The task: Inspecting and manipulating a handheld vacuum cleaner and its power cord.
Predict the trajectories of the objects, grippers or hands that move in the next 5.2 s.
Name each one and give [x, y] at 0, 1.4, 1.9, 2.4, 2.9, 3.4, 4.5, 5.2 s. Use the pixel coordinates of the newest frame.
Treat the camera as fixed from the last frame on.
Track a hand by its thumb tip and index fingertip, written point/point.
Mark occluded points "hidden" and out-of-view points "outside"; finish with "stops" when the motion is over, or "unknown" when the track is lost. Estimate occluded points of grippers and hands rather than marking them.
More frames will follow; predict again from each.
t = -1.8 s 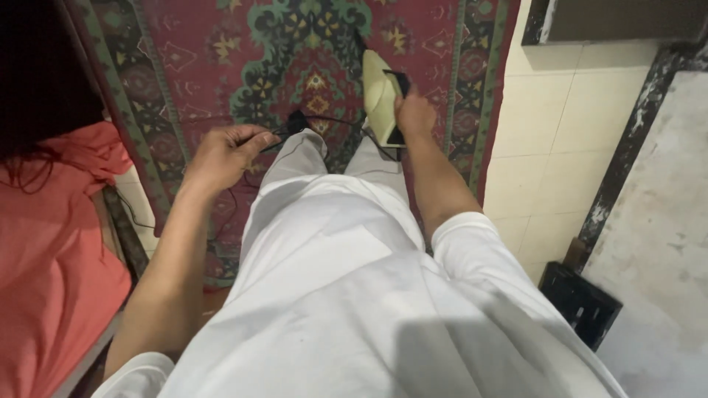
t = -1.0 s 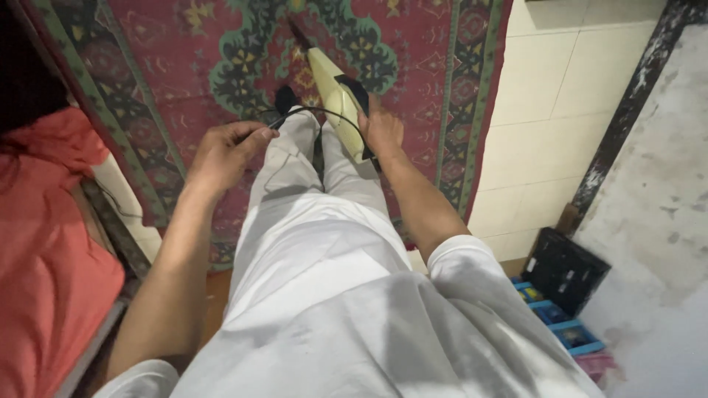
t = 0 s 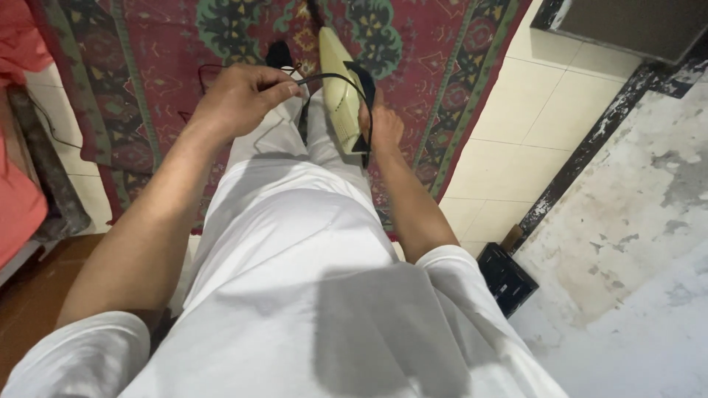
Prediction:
cream handheld vacuum cleaner: [344, 88] [384, 95] [381, 95] [404, 106] [427, 113] [428, 117] [415, 123] [366, 99]
black power cord: [316, 76] [322, 94] [323, 84] [335, 117] [373, 119] [387, 125] [366, 129] [310, 110]
left hand: [293, 88]/[296, 90] [298, 96]/[301, 97] [298, 101]/[299, 98] [310, 120]/[308, 117] [350, 117]/[348, 113] [368, 121]/[364, 116] [344, 128]/[340, 124] [278, 113]/[278, 110]
right hand: [362, 106]/[381, 87] [409, 106]/[426, 97] [382, 103]/[402, 88] [425, 108]/[441, 95] [425, 123]/[444, 109] [445, 120]/[459, 111] [435, 127]/[450, 118] [362, 113]/[378, 97]

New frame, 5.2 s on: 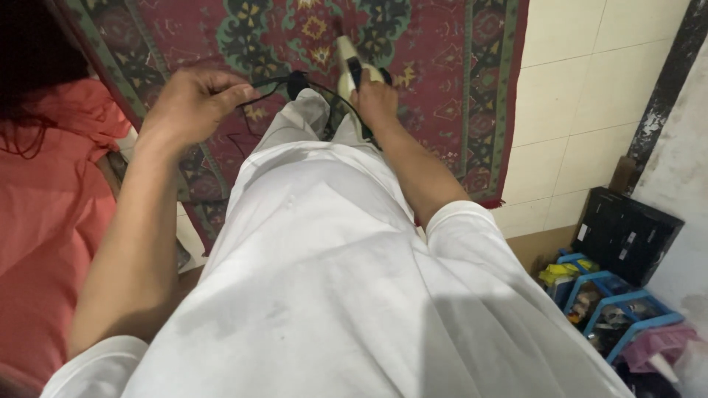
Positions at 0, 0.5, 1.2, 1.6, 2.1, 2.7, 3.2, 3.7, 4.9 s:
cream handheld vacuum cleaner: [354, 75] [399, 94] [379, 71] [338, 75] [366, 79] [343, 82] [425, 84] [434, 84] [465, 85]
black power cord: [282, 84] [325, 111] [335, 88] [282, 85] [238, 102] [265, 91] [334, 100] [356, 96] [371, 110]
left hand: [247, 91]/[249, 89] [293, 109]/[293, 108] [304, 106]/[303, 103] [247, 99]/[250, 98] [211, 112]/[210, 104] [209, 101]/[219, 100] [310, 102]/[310, 100] [331, 102]/[331, 97] [342, 111]/[343, 105]
right hand: [353, 92]/[366, 72] [420, 92]/[433, 89] [383, 81]/[395, 63] [358, 74]/[372, 52] [371, 77]/[389, 66] [361, 78]/[371, 65] [445, 79]/[461, 69] [438, 87]/[460, 69] [477, 85]/[496, 78]

